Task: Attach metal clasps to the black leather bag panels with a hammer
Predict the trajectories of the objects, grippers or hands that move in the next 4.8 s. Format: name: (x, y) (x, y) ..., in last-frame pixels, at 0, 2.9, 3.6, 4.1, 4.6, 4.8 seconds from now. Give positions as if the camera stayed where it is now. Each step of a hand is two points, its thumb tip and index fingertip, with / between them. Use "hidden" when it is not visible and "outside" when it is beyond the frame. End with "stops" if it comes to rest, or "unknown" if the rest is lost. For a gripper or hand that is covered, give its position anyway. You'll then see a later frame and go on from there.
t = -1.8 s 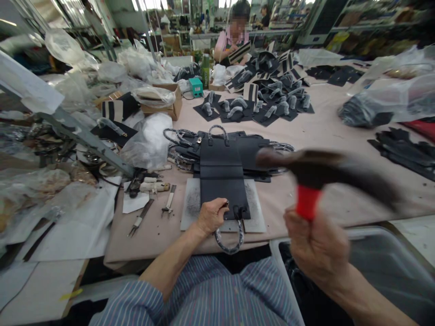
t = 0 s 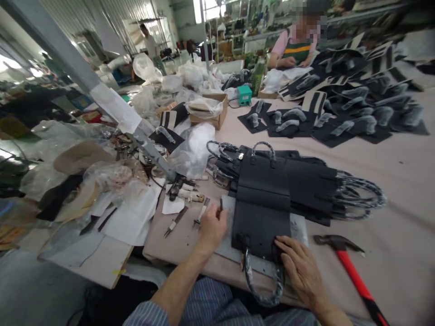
black leather bag panel with metal clasp: (309, 186) (309, 186) (309, 186) (279, 170) (270, 173) (274, 180)
left hand: (225, 212)/(224, 216) (111, 314)/(112, 303) (263, 185)/(264, 178) (248, 153)/(246, 149) (246, 154)/(240, 149) (243, 164)/(235, 162)
right hand: (283, 255)/(274, 243) (285, 256)/(280, 247) (295, 252)/(286, 245) (291, 250)/(287, 242) stops

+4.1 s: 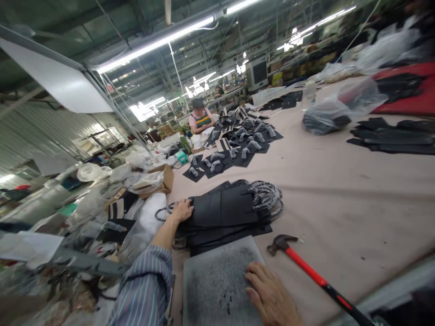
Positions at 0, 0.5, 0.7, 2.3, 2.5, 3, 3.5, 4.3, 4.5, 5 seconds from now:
black leather bag panel with metal clasp: (221, 206) (216, 214) (219, 219) (188, 233) (201, 242) (222, 258) (220, 254) (218, 248) stops
left hand: (192, 206)/(191, 203) (191, 208)/(186, 205) (189, 220)/(185, 220) (154, 280)/(154, 291) (202, 315)/(203, 323) outside outside (171, 317)/(173, 324) (172, 301)/(164, 312) (173, 309)/(163, 314)
right hand: (250, 288)/(245, 280) (248, 287)/(244, 279) (248, 287)/(244, 279) (249, 287)/(244, 282) (251, 288)/(245, 279) (248, 298)/(242, 284) (255, 304)/(244, 282) (252, 305)/(244, 282) (252, 310)/(244, 280) (260, 314)/(248, 282)

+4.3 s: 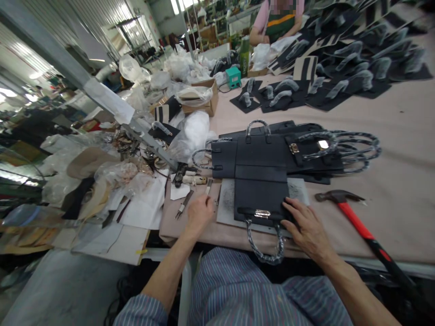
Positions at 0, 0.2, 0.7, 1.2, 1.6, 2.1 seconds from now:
flat metal pronged punch: (207, 190) (207, 190) (210, 189) (260, 196) (272, 199) (271, 197)
left hand: (212, 199)/(212, 204) (209, 193)/(201, 196) (213, 196)/(204, 196) (272, 206)/(264, 201) (282, 208)/(276, 202) (281, 206)/(275, 200)
right hand: (285, 219)/(281, 204) (285, 221)/(285, 202) (292, 225)/(289, 205) (293, 224)/(292, 204) stops

